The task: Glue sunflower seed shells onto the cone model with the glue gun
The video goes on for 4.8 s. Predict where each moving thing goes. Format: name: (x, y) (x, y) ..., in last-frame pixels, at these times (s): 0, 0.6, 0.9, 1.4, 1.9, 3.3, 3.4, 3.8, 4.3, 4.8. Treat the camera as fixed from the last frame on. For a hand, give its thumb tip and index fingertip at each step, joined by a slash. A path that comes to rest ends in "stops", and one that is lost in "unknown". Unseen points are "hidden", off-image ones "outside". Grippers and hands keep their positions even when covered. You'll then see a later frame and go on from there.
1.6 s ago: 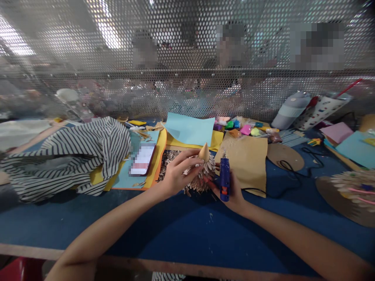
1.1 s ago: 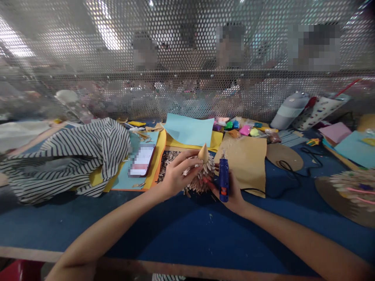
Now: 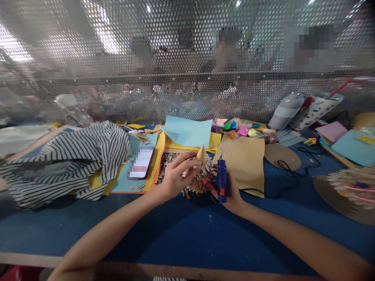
blue hot glue gun: (222, 180) (222, 179) (222, 179) (222, 180) (226, 180) (234, 176) stops
left hand: (198, 167)/(200, 165) (198, 167)/(201, 165) (198, 168)/(201, 165) (198, 168)/(200, 165) (175, 144)/(180, 144) (176, 158)/(178, 157) (176, 159)/(177, 158) (172, 162)/(175, 163) (179, 180)/(184, 170) (171, 164)/(175, 158)
right hand: (206, 183)/(213, 171) (207, 183)/(214, 171) (207, 183)/(214, 172) (207, 183)/(214, 172) (208, 183)/(217, 170) (217, 177)/(221, 168) stops

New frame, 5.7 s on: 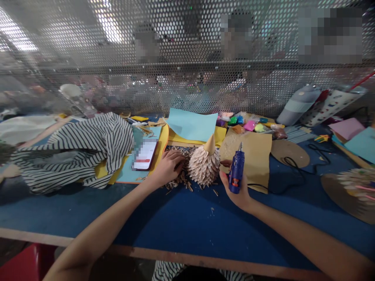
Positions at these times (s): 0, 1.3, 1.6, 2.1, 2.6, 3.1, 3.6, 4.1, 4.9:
blue hot glue gun: (237, 171) (237, 171) (237, 170) (245, 170) (235, 195) (234, 195) (233, 194) (233, 191) (243, 196)
sunflower seed shell: hidden hidden hidden hidden (181, 157) (179, 157) (175, 154) (190, 163) (200, 168)
left hand: (182, 162)/(186, 160) (185, 162)/(187, 162) (184, 162)/(184, 165) (180, 155)/(179, 155) (181, 156)/(178, 156) (179, 156)/(177, 155) (176, 152)/(176, 154) (186, 164)/(190, 164) (198, 167)/(196, 169)
right hand: (220, 172)/(223, 165) (220, 172)/(223, 165) (220, 171)/(224, 164) (229, 173)/(228, 173) (220, 192)/(221, 194) (220, 193)/(219, 194) (220, 193)/(219, 191) (220, 188)/(224, 193) (226, 191)/(232, 198)

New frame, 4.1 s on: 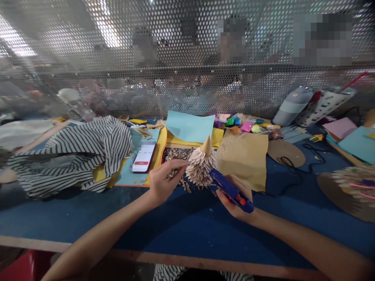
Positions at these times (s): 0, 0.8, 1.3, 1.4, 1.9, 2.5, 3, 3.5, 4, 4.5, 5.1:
blue hot glue gun: (231, 191) (240, 196) (239, 195) (239, 195) (237, 195) (235, 195) (234, 170) (226, 167) (231, 171) stops
sunflower seed shell: (187, 165) (197, 169) (198, 170) (198, 170) (198, 170) (198, 171) (198, 169) hidden hidden hidden hidden
left hand: (184, 166)/(188, 166) (196, 168)/(194, 171) (197, 170)/(196, 174) (197, 170)/(195, 175) (198, 171)/(197, 177) (198, 171)/(197, 178) (195, 170)/(199, 174) (205, 167)/(208, 167) (200, 167)/(201, 168) (202, 165)/(201, 165) (203, 167)/(204, 163)
right hand: (218, 189)/(221, 194) (223, 192)/(229, 198) (223, 190)/(231, 199) (223, 190)/(229, 199) (223, 191)/(229, 199) (221, 190)/(228, 200) (219, 173)/(225, 167) (212, 175)/(217, 164) (211, 175)/(219, 163) stops

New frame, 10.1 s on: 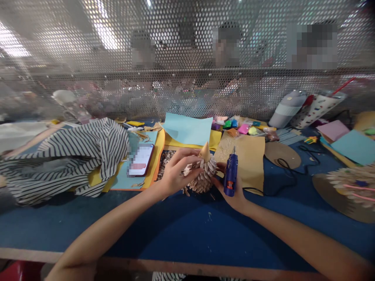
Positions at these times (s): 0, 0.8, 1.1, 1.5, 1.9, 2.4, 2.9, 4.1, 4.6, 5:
blue hot glue gun: (231, 174) (231, 174) (231, 174) (231, 174) (230, 173) (229, 173) (229, 172) (240, 164) (239, 161) (238, 160)
shell-covered cone model: (202, 169) (202, 168) (202, 169) (202, 169) (202, 168) (202, 168) (201, 169) (199, 153) stops
left hand: (202, 168)/(203, 160) (199, 166)/(201, 166) (199, 166)/(202, 166) (199, 166)/(202, 165) (199, 166)/(202, 165) (199, 166)/(202, 164) (201, 168)/(201, 155) (203, 134)/(203, 132) (203, 132)/(204, 129) (203, 137)/(203, 128)
right hand: (211, 177)/(216, 165) (212, 177)/(216, 165) (211, 177)/(216, 166) (211, 177)/(216, 165) (211, 177)/(216, 165) (211, 177)/(215, 166) (211, 176)/(217, 166) (229, 166)/(226, 171) (229, 162)/(226, 168) (229, 162)/(226, 167)

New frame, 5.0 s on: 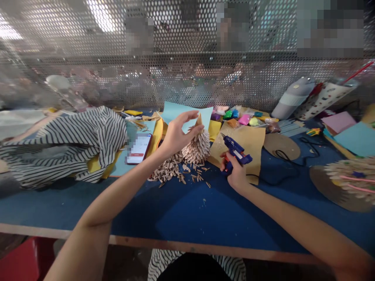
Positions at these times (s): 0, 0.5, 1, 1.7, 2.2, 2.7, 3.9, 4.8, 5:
left hand: (200, 126)/(200, 116) (168, 148)/(172, 144) (163, 153)/(166, 153) (171, 151)/(171, 146) (169, 151)/(175, 151) (171, 155)/(174, 153) (169, 151)/(175, 151) (173, 158)/(177, 160) (175, 157)/(177, 160)

